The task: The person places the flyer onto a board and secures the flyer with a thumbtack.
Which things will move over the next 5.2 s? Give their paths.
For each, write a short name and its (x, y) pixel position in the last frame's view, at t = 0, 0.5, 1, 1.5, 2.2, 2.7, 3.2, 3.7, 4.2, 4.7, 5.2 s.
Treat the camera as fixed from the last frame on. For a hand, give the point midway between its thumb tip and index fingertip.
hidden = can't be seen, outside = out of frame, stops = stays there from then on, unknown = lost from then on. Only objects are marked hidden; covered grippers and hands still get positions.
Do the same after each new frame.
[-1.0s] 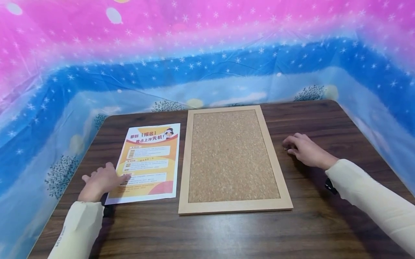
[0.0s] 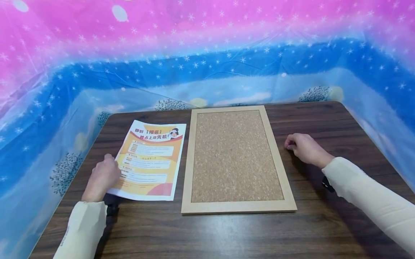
colorful printed flyer: (149, 159) (148, 149) (169, 149) (192, 151) (221, 152) (232, 150) stops
small thumbtack: (286, 147) (286, 135) (282, 137) (284, 137) (269, 121) (256, 117) (240, 116) (236, 116) stops
left hand: (114, 163) (109, 150) (131, 147) (158, 148) (190, 156) (204, 159) (206, 162) (206, 165) stops
right hand: (279, 146) (279, 135) (276, 136) (278, 136) (264, 123) (251, 118) (234, 116) (230, 117) stops

